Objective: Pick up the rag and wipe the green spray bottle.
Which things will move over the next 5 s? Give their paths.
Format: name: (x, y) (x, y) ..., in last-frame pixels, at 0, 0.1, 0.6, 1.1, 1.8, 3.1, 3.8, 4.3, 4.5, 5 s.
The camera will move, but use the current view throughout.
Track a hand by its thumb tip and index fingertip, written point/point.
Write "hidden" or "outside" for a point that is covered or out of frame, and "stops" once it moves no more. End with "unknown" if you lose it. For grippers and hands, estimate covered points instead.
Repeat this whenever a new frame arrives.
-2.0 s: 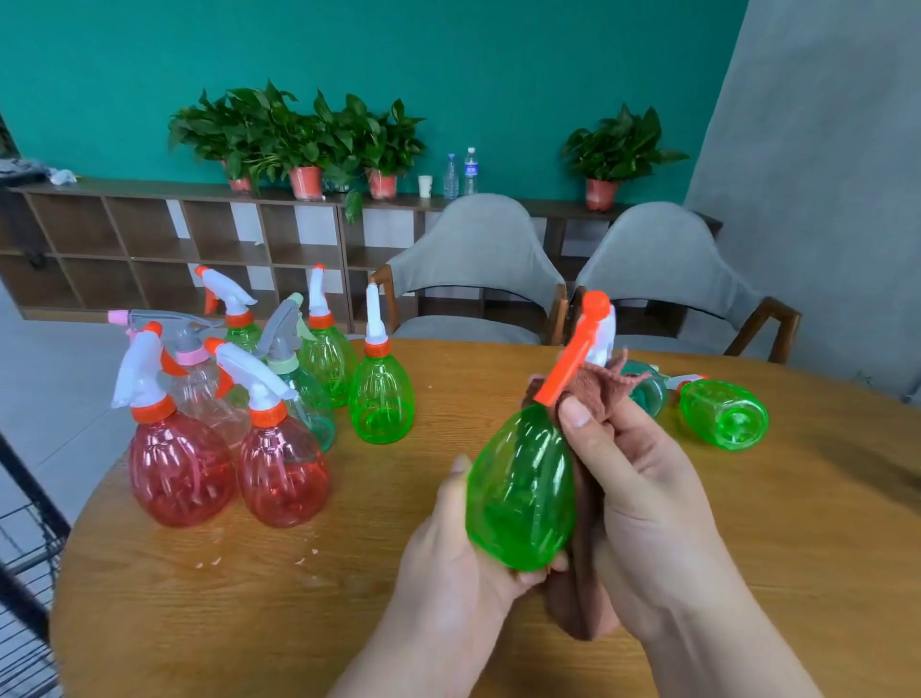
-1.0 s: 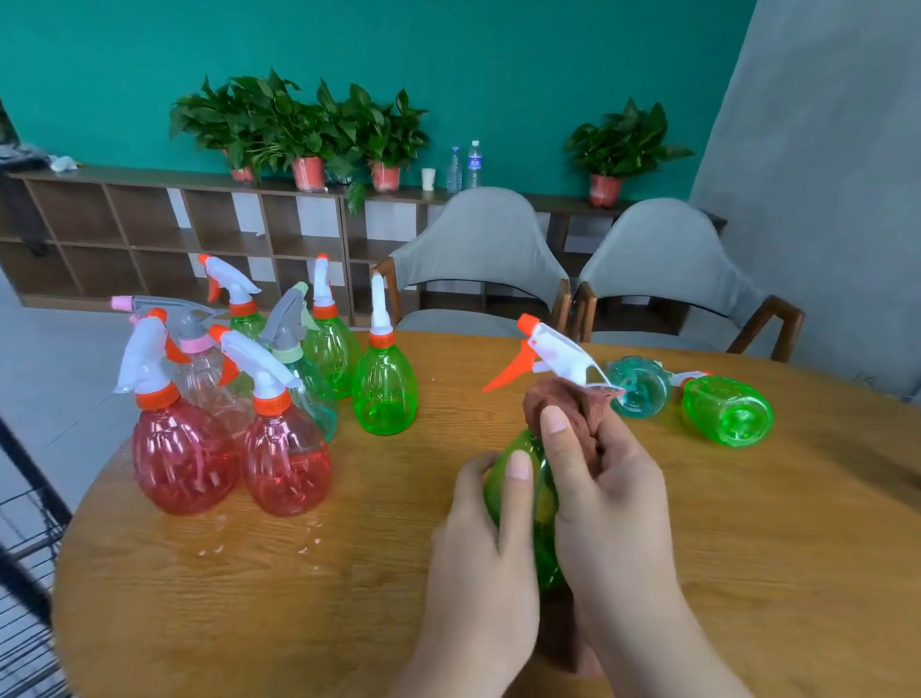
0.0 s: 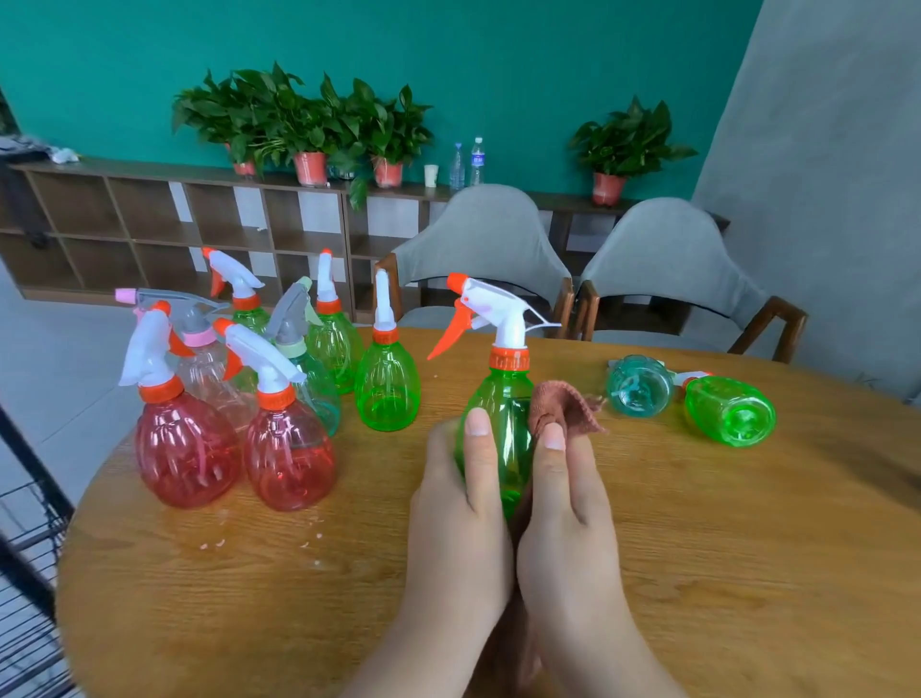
green spray bottle: (504, 420) (503, 429) (508, 436) (514, 443) (528, 474) (536, 510) (545, 493) (534, 487) (538, 502) (549, 499)
brown rag: (554, 417) (547, 410) (553, 544) (557, 429) (569, 526) (557, 433) (606, 519) (604, 514) (617, 522) (603, 572)
left hand: (472, 416)/(497, 422) (468, 409)/(508, 431) (499, 430)/(512, 433) (536, 436)/(516, 434) (523, 449)/(533, 435) (573, 518)/(551, 454) (595, 542)/(545, 438) (572, 532)/(529, 428) (575, 546)/(541, 444) (563, 485)/(561, 453)
right hand: (567, 424)/(533, 398) (558, 415)/(524, 396) (558, 415)/(518, 425) (555, 437)/(556, 400) (548, 426)/(549, 397) (549, 418)/(553, 397) (621, 386)/(621, 359) (617, 393)/(600, 370) (621, 384)/(599, 362) (596, 399)/(592, 370)

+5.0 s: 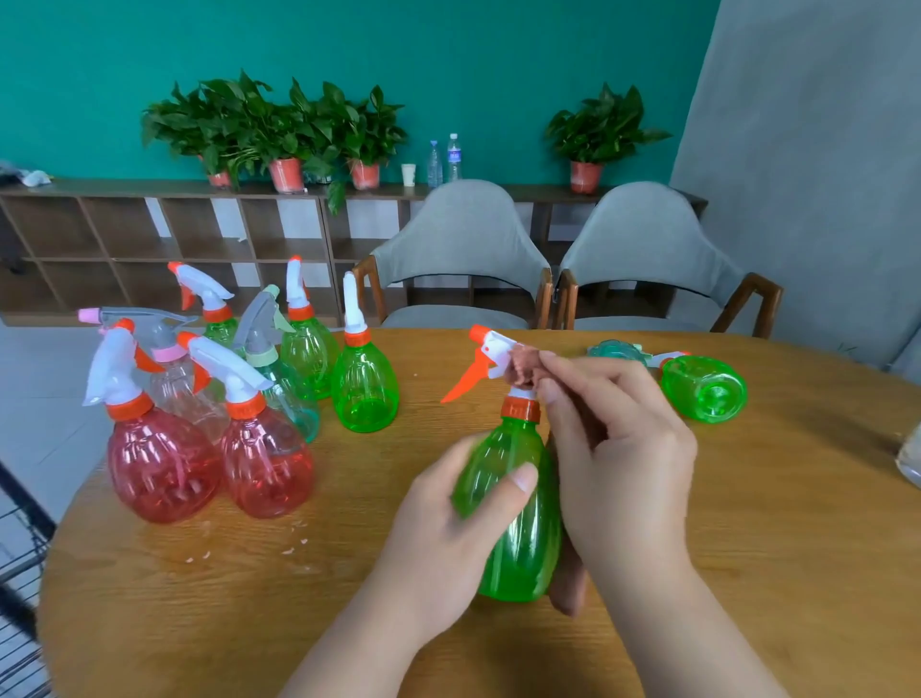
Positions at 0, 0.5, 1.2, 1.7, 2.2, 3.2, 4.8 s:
green spray bottle: (515, 486) (497, 475) (483, 467) (488, 474) (511, 485) (465, 450) (486, 474)
brown rag: (568, 554) (555, 546) (550, 522) (551, 522) (569, 551) (524, 527) (564, 495)
left hand: (526, 472)/(526, 442) (494, 445)/(511, 426) (513, 471)/(500, 433) (494, 471)/(506, 450) (525, 511)/(509, 433) (492, 490)/(460, 395) (483, 482)/(482, 424)
right hand: (555, 386)/(550, 358) (521, 411)/(515, 395) (517, 416)/(512, 397) (506, 425)/(504, 403) (552, 387)/(555, 355) (520, 404)/(507, 374) (561, 394)/(549, 366)

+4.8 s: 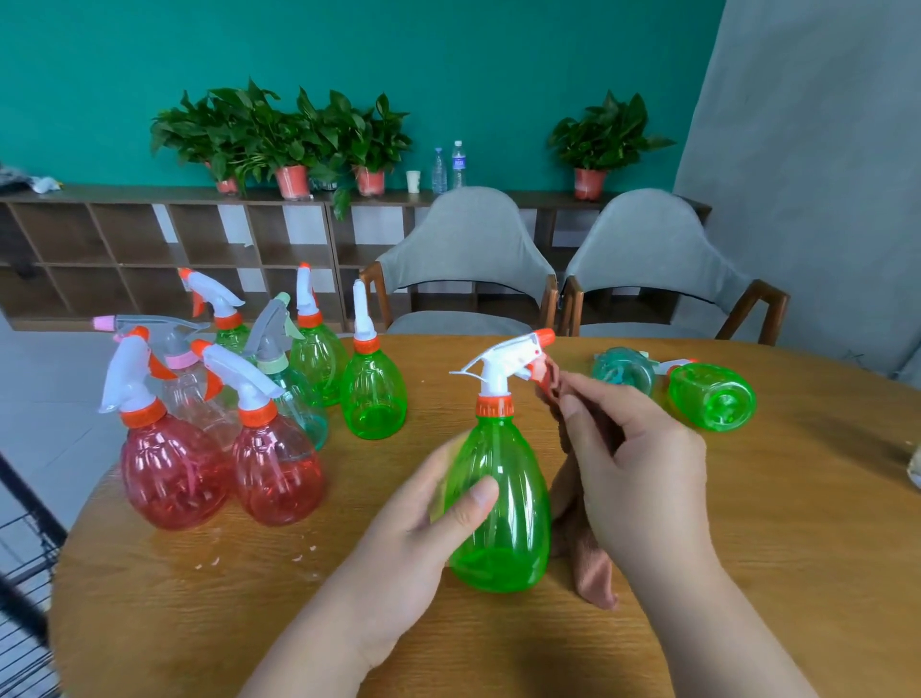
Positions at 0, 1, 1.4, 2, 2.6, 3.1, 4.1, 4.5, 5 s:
green spray bottle: (498, 482) (495, 474) (494, 488) (506, 481) (486, 444) (481, 450) (486, 448) (405, 419) (380, 417)
brown rag: (576, 504) (581, 489) (575, 513) (574, 492) (523, 550) (494, 400) (494, 380) (498, 499) (523, 445)
left hand: (496, 490)/(493, 432) (487, 467)/(514, 443) (482, 476)/(525, 465) (466, 441)/(533, 452) (436, 427)/(497, 424) (478, 442)/(464, 400) (478, 440)/(464, 400) (425, 424)/(368, 395) (415, 434)/(344, 403)
right hand: (572, 402)/(561, 375) (566, 398)/(565, 375) (563, 387)/(517, 394) (570, 377)/(534, 381) (535, 394)/(504, 366) (531, 431)/(501, 378) (534, 418)/(506, 372) (534, 417)/(516, 378) (562, 397)/(552, 355)

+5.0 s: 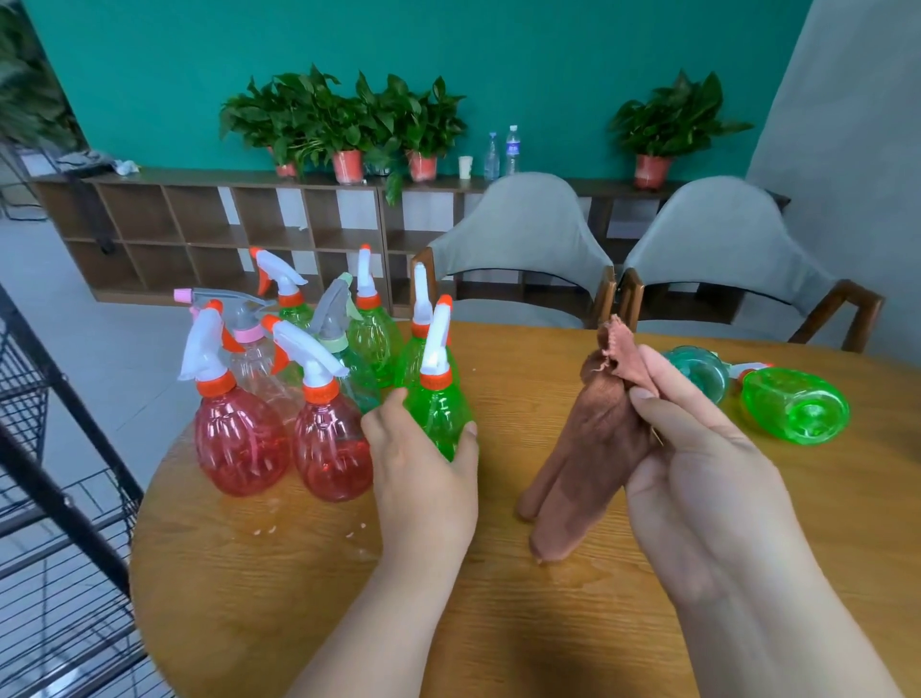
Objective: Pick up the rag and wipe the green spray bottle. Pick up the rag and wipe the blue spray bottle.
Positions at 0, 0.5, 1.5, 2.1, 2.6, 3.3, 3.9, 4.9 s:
brown rag: (591, 443) (611, 450) (788, 476) (848, 484) (835, 475) (818, 464) (694, 414) (654, 515)
blue-teal spray bottle: (696, 373) (696, 373) (696, 373) (696, 373) (699, 365) (710, 346) (607, 406) (601, 428)
left hand: (472, 423)/(401, 387) (519, 407)/(486, 368) (749, 388)/(752, 396) (722, 378)/(660, 349) (727, 374)/(654, 363) (723, 419)/(672, 368) (660, 516)/(576, 439) (636, 514)/(541, 438)
right hand: (637, 395)/(630, 349) (661, 390)/(661, 351) (834, 412)/(810, 401) (916, 399)/(879, 404) (900, 395)/(862, 397) (852, 377)/(850, 364) (685, 454)/(668, 416) (673, 443)/(661, 401)

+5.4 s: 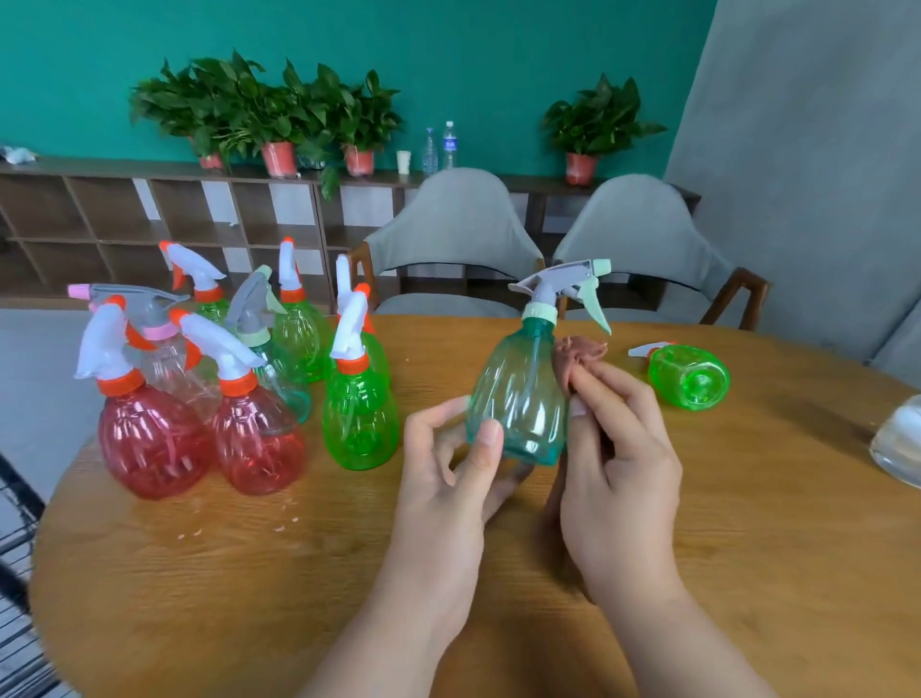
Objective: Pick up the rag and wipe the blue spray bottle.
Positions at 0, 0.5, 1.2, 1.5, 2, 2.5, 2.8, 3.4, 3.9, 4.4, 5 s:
brown rag: (561, 468) (561, 464) (575, 485) (572, 433) (600, 386) (562, 386) (578, 379) (544, 391) (566, 377) (558, 373) (559, 371)
blue-teal spray bottle: (522, 384) (498, 367) (517, 388) (521, 398) (546, 412) (519, 402) (536, 415) (518, 415) (524, 410) stops
left hand: (500, 421)/(472, 405) (526, 434)/(488, 394) (546, 467)/(487, 398) (549, 478)/(490, 403) (568, 494)/(513, 417) (537, 468)/(495, 412) (556, 491)/(506, 412) (537, 477)/(492, 402) (537, 480)/(493, 397) (541, 481)/(481, 379) (542, 483)/(484, 380)
right hand: (577, 409)/(565, 368) (566, 431)/(556, 390) (579, 408)/(565, 368) (583, 424)/(568, 374) (607, 411)/(587, 365) (582, 433)/(556, 391) (593, 429)/(565, 380) (581, 443)/(548, 397) (594, 427)/(567, 378) (588, 431)/(560, 367) (584, 433)/(556, 364)

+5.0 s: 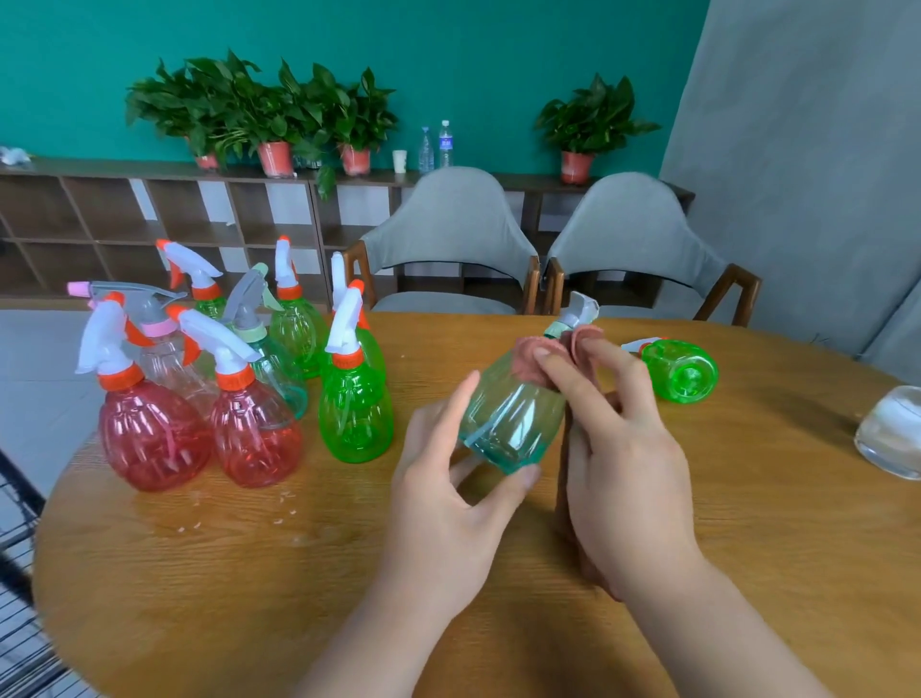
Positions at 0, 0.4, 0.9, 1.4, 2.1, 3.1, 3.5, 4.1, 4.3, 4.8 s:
brown rag: (547, 363) (487, 413) (497, 396) (485, 414) (526, 368) (518, 382) (493, 419) (483, 414) (497, 390) (486, 402)
blue-teal spray bottle: (518, 402) (487, 377) (493, 374) (465, 363) (504, 405) (489, 394) (475, 387) (473, 384) (479, 399) (468, 388)
left hand: (531, 471)/(474, 372) (504, 456)/(450, 366) (514, 450)/(461, 369) (453, 413)/(482, 393) (508, 442)/(479, 391) (509, 462)/(458, 380) (501, 466)/(454, 385) (498, 454)/(452, 380) (508, 461)/(459, 385) (492, 440)/(444, 384)
right hand: (572, 423)/(543, 355) (534, 438)/(476, 410) (532, 459)/(484, 406) (520, 455)/(490, 414) (564, 421)/(532, 350) (573, 441)/(531, 371) (529, 467)/(477, 425) (523, 469)/(466, 425) (534, 447)/(506, 381) (511, 453)/(494, 402)

